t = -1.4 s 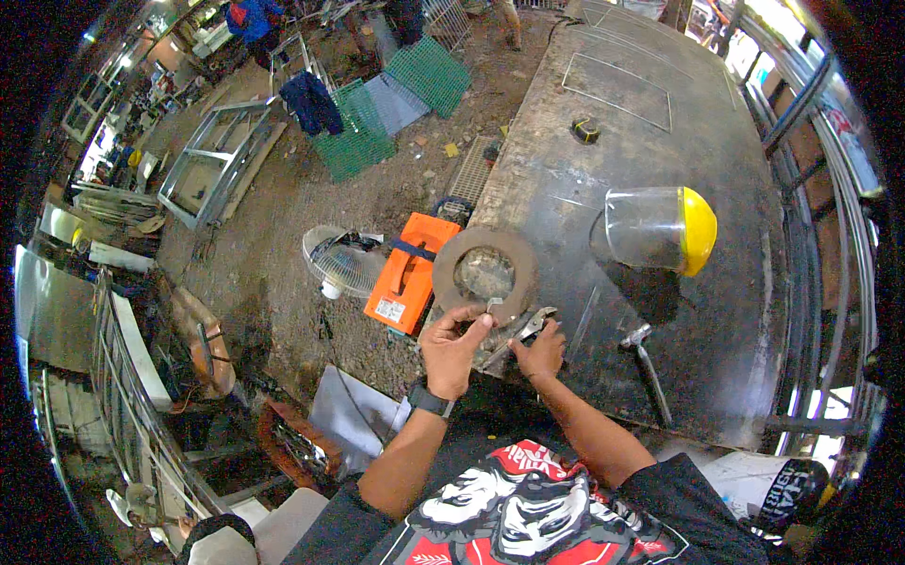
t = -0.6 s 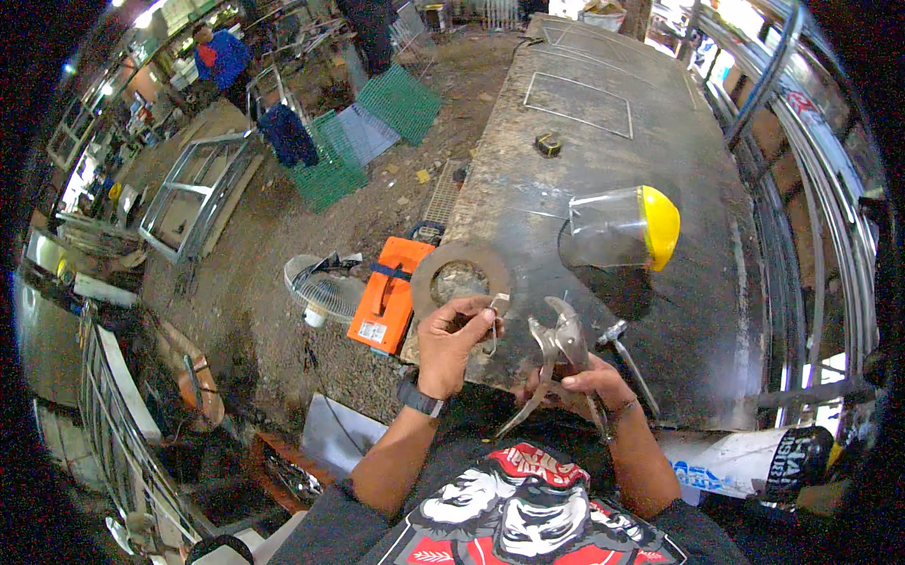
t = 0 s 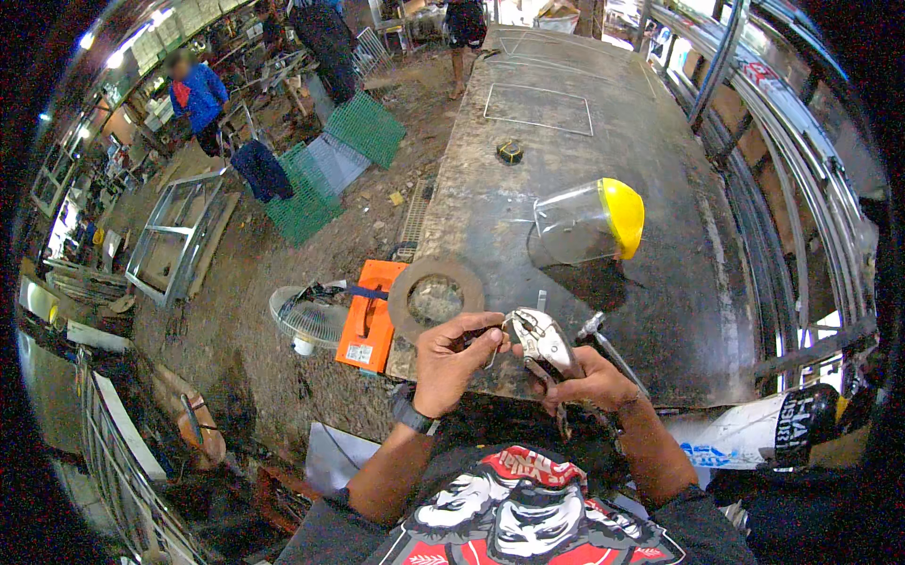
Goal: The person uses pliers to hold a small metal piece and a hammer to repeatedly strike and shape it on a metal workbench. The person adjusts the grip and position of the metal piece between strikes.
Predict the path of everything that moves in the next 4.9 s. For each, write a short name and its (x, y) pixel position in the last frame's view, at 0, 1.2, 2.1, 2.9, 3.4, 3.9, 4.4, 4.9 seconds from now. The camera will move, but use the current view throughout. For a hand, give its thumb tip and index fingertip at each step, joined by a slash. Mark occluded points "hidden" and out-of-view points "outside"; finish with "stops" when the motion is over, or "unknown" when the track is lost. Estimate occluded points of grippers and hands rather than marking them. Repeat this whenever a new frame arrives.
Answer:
silver locking pliers: (549, 353) (550, 360) (525, 315) (537, 336) (548, 336) (551, 334) (546, 337) (539, 336)
steel ball-peen hammer: (608, 349) (608, 349) (616, 359) (673, 265) (644, 258) (649, 226) (643, 233) (626, 267)
small bent metal strip: (501, 335) (506, 325) (565, 277) (581, 300) (594, 303) (597, 300) (592, 306) (579, 305)
left hand: (495, 335)/(499, 319) (487, 343)/(470, 313) (543, 342)/(542, 357) (559, 363)/(550, 372) (569, 364)/(554, 380) (571, 362)/(561, 374) (567, 364)/(556, 378) (558, 364)/(549, 374)
right hand: (550, 397)/(525, 365) (528, 392)/(524, 352) (593, 324)/(595, 313) (678, 292)/(669, 274) (676, 290)/(659, 239) (685, 260)/(671, 212) (674, 266)/(658, 218) (662, 296)/(643, 248)

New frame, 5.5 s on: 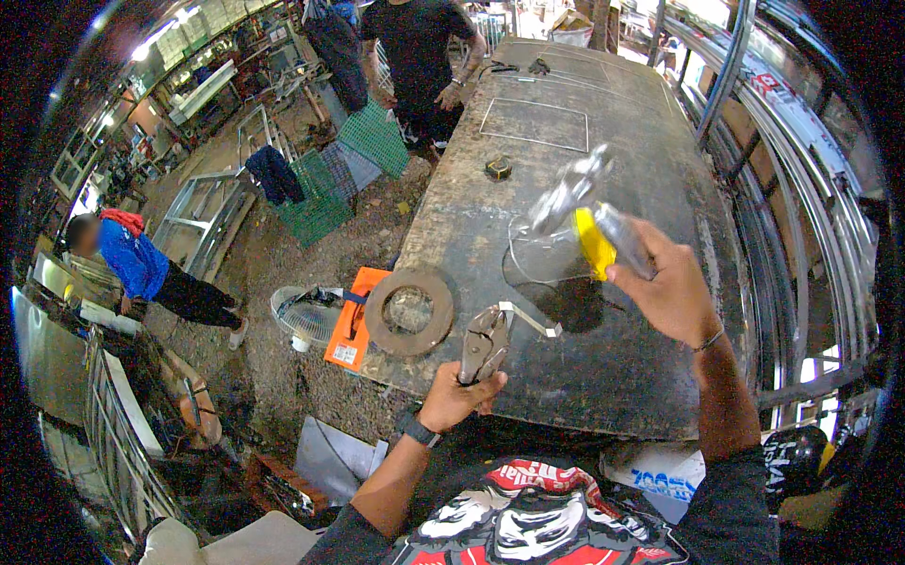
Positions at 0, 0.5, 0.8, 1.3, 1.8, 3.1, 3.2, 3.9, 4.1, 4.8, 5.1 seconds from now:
silver locking pliers: (484, 349) (478, 352) (483, 346) (483, 347) (476, 341) (509, 356) (510, 357) (522, 363) (532, 358) (525, 358) (525, 358)
steel ball-peen hammer: (612, 230) (610, 232) (602, 229) (595, 237) (594, 356) (586, 371) stops
small bent metal strip: (532, 319) (521, 323) (525, 317) (522, 315) (511, 304) (544, 312) (541, 309) (547, 308) (517, 326) (435, 392) (446, 389)
left hand: (504, 379)/(496, 387) (497, 379)/(490, 386) (502, 373)/(494, 383) (504, 378)/(497, 388) (504, 370)/(497, 380) (528, 386)/(521, 396) (527, 382)/(522, 392) (540, 376)/(538, 381) (550, 368)/(544, 369) (445, 404)/(428, 399) (442, 404)/(436, 404)
right hand: (615, 266)/(622, 217) (614, 280)/(615, 241) (613, 270)/(614, 228) (597, 273)/(599, 238) (589, 363)/(598, 348) (577, 302)/(561, 296) (553, 320)/(541, 313) (559, 321)/(554, 308) (536, 341)/(527, 326) (450, 386)/(438, 380) (462, 381)/(452, 369)

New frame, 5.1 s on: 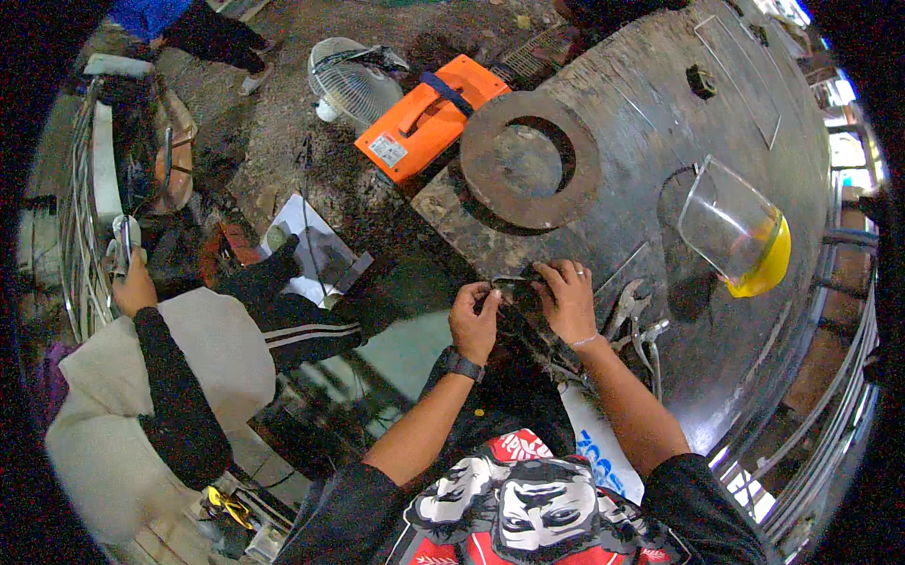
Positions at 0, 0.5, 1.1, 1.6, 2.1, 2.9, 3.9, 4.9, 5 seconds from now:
left hand: (495, 293)/(485, 286) (515, 307)/(504, 301) (477, 272)/(474, 260) (488, 259)/(480, 256) (491, 288)/(477, 271) (490, 279)/(478, 262) stops
right hand: (540, 285)/(539, 264) (537, 278)/(541, 255) (514, 285)/(515, 280) (524, 280)/(527, 263) (531, 267)/(528, 258) (526, 294)/(529, 268) (531, 297)/(530, 277) stops

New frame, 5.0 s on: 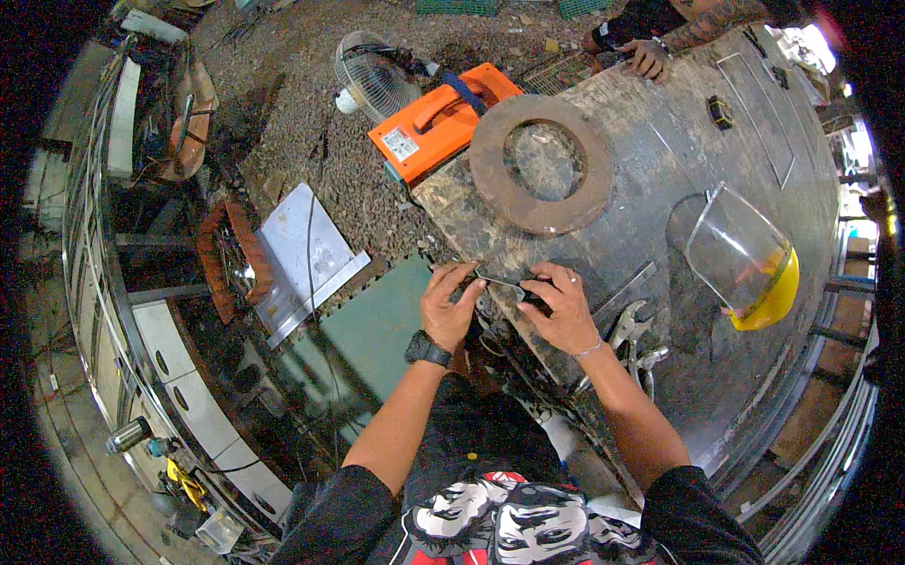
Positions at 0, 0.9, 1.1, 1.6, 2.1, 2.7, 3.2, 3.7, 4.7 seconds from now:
small bent metal strip: (499, 282) (499, 277) (501, 277) (498, 277) (498, 277) (495, 275) (509, 273) (499, 264) (490, 271)
left hand: (480, 282)/(472, 262) (480, 280)/(474, 259) (481, 280)/(473, 259) (480, 277)/(473, 258) (481, 275)/(473, 257) (471, 279)/(463, 254) (487, 289)/(480, 283) (499, 273)/(492, 255) (472, 276)/(468, 251)
right hand: (525, 307)/(526, 284) (526, 304)/(528, 282) (525, 304)/(527, 281) (524, 305)/(526, 281) (523, 304)/(525, 281) (521, 305)/(525, 280) (535, 265)/(532, 251) (505, 261)/(500, 249) (511, 301)/(512, 278)

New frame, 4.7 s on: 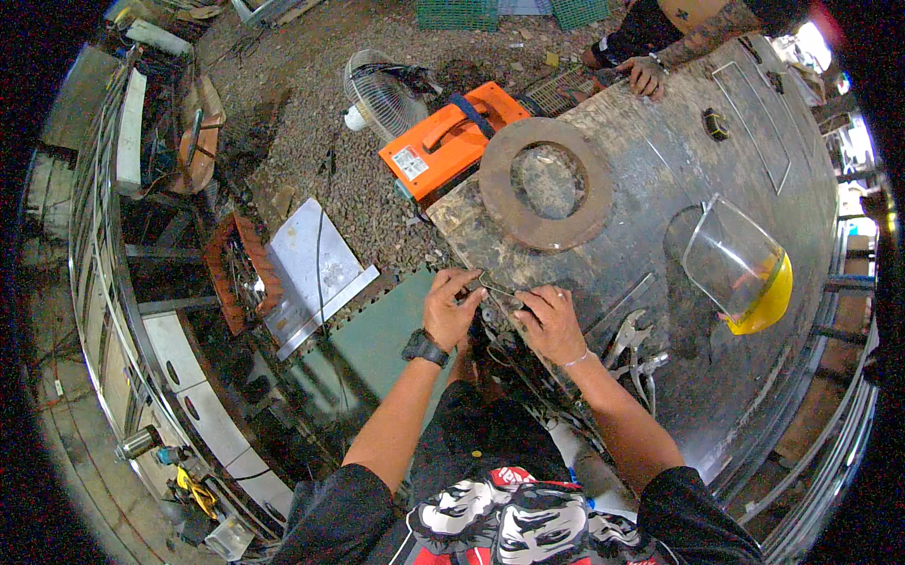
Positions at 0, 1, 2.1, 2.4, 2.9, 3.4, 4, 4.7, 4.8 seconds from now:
small bent metal strip: (499, 290) (501, 290) (502, 288) (502, 288) (501, 288) (500, 289) (497, 287) (532, 282) (561, 281)
left hand: (482, 294)/(478, 271) (483, 292)/(476, 271) (481, 289)/(476, 271) (480, 289)/(476, 271) (480, 289)/(471, 269) (479, 294)/(470, 273) (475, 292)/(468, 272) (530, 289)/(530, 278) (553, 288)/(553, 274)
right hand: (519, 317)/(520, 295) (520, 315)/(528, 296) (524, 310)/(528, 296) (524, 311)/(528, 296) (523, 314)/(530, 291) (522, 313)/(529, 291) (518, 311)/(528, 291) (588, 363)/(640, 358) (583, 365)/(636, 359)

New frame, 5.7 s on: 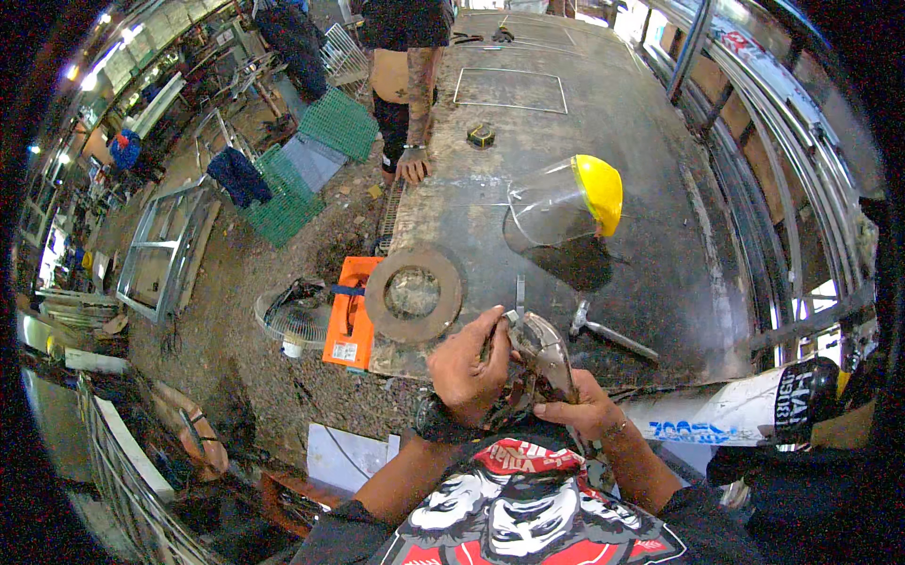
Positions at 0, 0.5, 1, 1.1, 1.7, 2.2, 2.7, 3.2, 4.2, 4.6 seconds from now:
silver locking pliers: (547, 362) (537, 374) (536, 379) (538, 379) (533, 386) (528, 387) (528, 389) (543, 377) (543, 344) (450, 339)
small bent metal strip: (508, 316) (502, 334) (509, 341) (511, 342) (512, 344) (507, 347) (507, 349) (506, 344) (535, 292) (480, 292)
left hand: (500, 328)/(497, 310) (499, 347)/(495, 328) (501, 356)/(500, 337) (505, 358)/(502, 338) (497, 367)/(502, 338) (493, 370)/(496, 340) (492, 370)/(496, 342) (482, 368)/(480, 336) (532, 403)/(511, 348) (491, 365)/(489, 374)
right hand: (534, 407)/(519, 387) (524, 419)/(515, 399) (525, 424)/(514, 399) (525, 423)/(515, 397) (519, 428)/(507, 402) (514, 431)/(505, 408) (514, 433)/(505, 411) (529, 421)/(512, 384) (523, 372)/(523, 343) (601, 339)/(614, 308)

